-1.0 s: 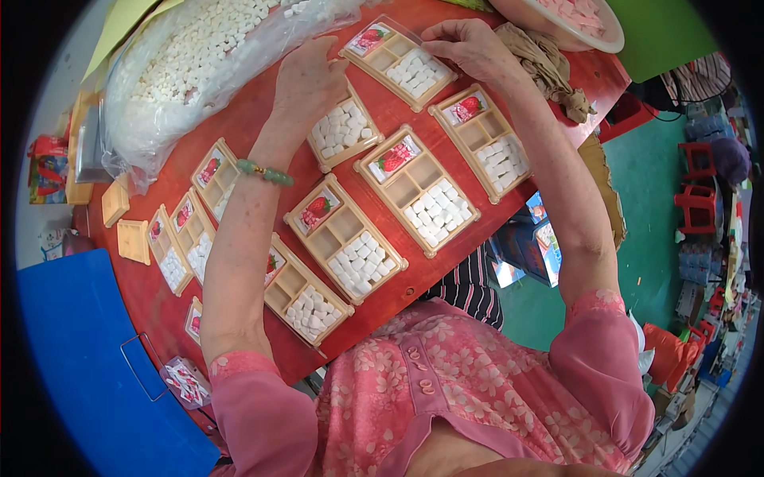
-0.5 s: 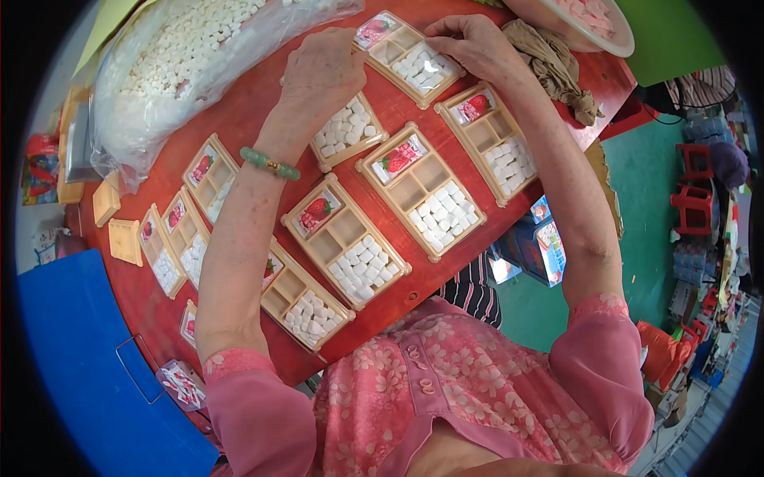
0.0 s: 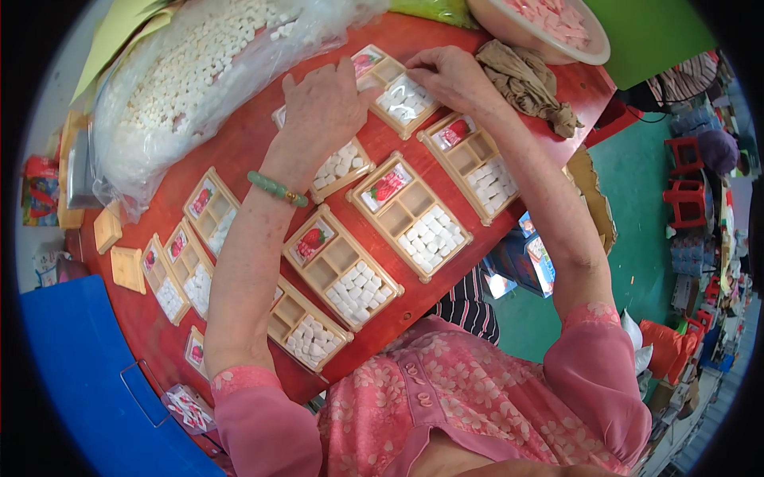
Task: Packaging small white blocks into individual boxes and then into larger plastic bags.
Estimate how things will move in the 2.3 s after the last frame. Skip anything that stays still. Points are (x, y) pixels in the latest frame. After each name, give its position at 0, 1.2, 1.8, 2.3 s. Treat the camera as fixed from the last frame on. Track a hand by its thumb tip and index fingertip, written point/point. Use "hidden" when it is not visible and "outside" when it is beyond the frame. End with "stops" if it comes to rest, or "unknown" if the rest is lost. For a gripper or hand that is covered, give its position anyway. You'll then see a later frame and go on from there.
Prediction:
left hand: (373, 92)/(345, 77) (379, 81)/(362, 59) (170, 242)/(167, 243) (182, 414)/(183, 406)
right hand: (413, 74)/(414, 68) (433, 54)/(435, 41) (388, 89)/(388, 91) (521, 164)/(515, 155)

